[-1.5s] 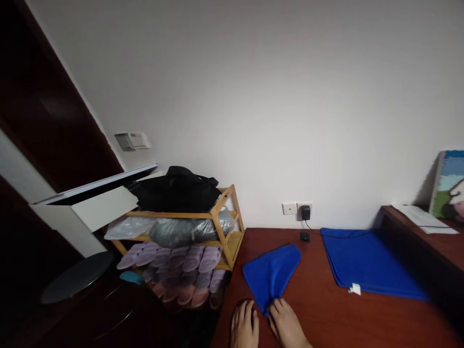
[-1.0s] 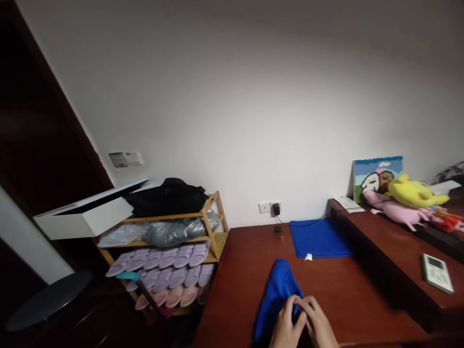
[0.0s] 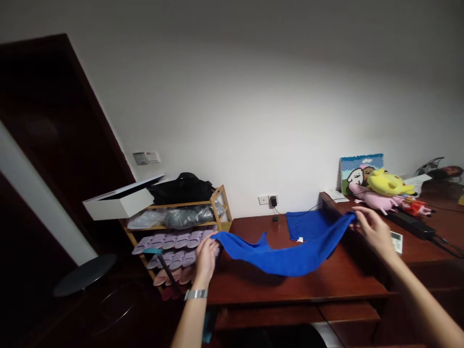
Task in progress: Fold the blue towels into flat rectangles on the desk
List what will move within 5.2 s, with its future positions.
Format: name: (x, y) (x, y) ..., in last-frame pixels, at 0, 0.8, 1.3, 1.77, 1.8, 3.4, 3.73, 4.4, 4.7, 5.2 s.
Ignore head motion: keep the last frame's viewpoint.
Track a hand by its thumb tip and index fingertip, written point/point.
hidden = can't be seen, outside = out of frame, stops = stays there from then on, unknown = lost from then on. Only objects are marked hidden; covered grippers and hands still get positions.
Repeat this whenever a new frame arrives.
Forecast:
blue towel with white tag: (284, 260) (283, 265) (291, 280) (297, 298) (297, 298) (288, 284) (283, 268) (284, 275) (282, 271) (282, 268)
left hand: (215, 237)/(216, 233) (199, 243)/(196, 244) (289, 257)/(281, 233) (294, 262)/(286, 242) (293, 262)/(286, 243) (189, 265)/(192, 265) (220, 244)/(221, 247) (238, 271)/(235, 261) (239, 258)/(239, 251) (241, 254)/(239, 247)
right hand: (356, 213)/(353, 209) (372, 217)/(372, 216) (292, 246)/(290, 246) (290, 254)/(285, 252) (290, 254)/(285, 252) (384, 254)/(381, 246) (339, 234)/(337, 232) (321, 266)/(322, 256) (297, 255)/(297, 248) (297, 251)/(297, 244)

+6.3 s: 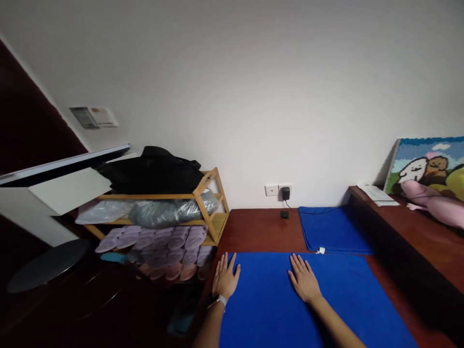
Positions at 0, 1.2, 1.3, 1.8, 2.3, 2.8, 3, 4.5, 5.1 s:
left hand: (237, 265)/(234, 253) (237, 265)/(234, 253) (236, 265)/(233, 253) (237, 265)/(234, 252) (237, 265)/(234, 252) (235, 282)/(236, 267) (237, 301)/(237, 282) (227, 316)/(225, 294) (231, 307)/(235, 292)
right hand: (287, 272)/(289, 258) (292, 270)/(293, 256) (312, 271)/(311, 257) (344, 268)/(346, 256) (315, 270)/(316, 256) (332, 280)/(334, 263) (283, 293)/(285, 271) (392, 307)/(390, 292) (366, 260)/(361, 255)

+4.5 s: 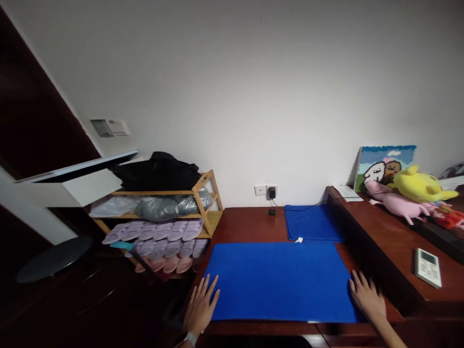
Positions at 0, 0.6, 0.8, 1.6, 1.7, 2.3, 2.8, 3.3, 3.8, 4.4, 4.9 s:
blue towel with white tag: (279, 279) (278, 279) (277, 277) (273, 278) (268, 279) (238, 291) (234, 288) (230, 284) (216, 285) (261, 308) (278, 306)
left hand: (217, 292)/(216, 276) (220, 283)/(224, 273) (292, 283)/(294, 278) (326, 304)/(330, 302) (312, 304)/(313, 302) (190, 318)/(195, 321) unknown
right hand: (351, 283)/(352, 272) (336, 248)/(333, 244) (335, 247)/(332, 245) (325, 242)/(323, 244) (315, 238)/(313, 240) (222, 244)/(218, 244) unknown

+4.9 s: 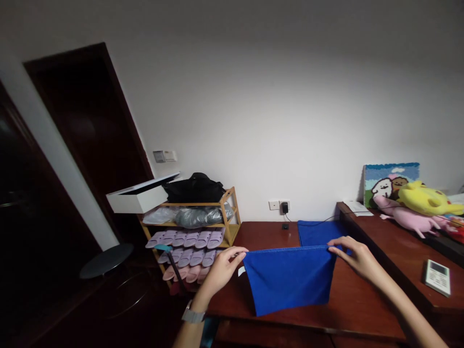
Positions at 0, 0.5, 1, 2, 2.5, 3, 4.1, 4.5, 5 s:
blue towel with white tag: (290, 278) (295, 286) (308, 284) (275, 283) stops
left hand: (245, 252)/(249, 252) (249, 249)/(252, 247) (260, 271)/(262, 273) (237, 305)/(240, 305) (236, 308)/(241, 308) (297, 298)/(297, 284) (261, 297)/(258, 284) (296, 292)/(296, 279) (255, 285)/(251, 273)
right hand: (331, 248)/(328, 247) (340, 255)/(336, 252) (350, 252)/(350, 244) (297, 306)/(297, 291) (303, 314)/(303, 296) (305, 319)/(304, 302) (299, 298)/(304, 284) (300, 299)/(302, 286) (299, 290)/(303, 279)

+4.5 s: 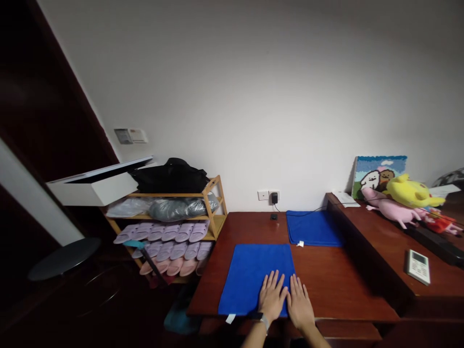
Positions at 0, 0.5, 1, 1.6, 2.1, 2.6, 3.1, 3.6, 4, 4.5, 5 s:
left hand: (284, 287)/(284, 273) (241, 281)/(237, 268) (251, 275)/(248, 263) (243, 267)/(240, 257) (240, 269)/(237, 258) (280, 259)/(280, 248) (244, 250)/(241, 243) (271, 253)/(270, 242) (267, 254)/(264, 244) unknown
right hand: (287, 293)/(290, 279) (287, 284)/(291, 272) (286, 275)/(290, 263) (286, 276)/(289, 264) (282, 255)/(285, 247) stops

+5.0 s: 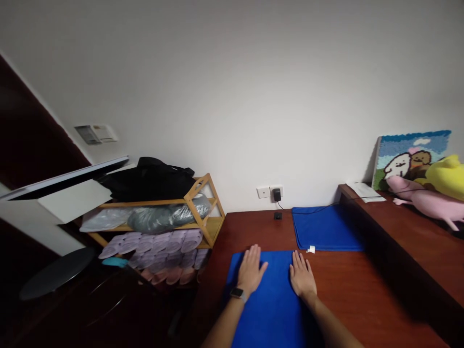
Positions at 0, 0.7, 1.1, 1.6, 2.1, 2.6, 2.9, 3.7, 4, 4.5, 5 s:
left hand: (266, 263)/(261, 246) (244, 265)/(240, 253) (246, 266)/(241, 253) (245, 264)/(240, 252) (296, 265)/(294, 253) (242, 264)/(236, 252) unknown

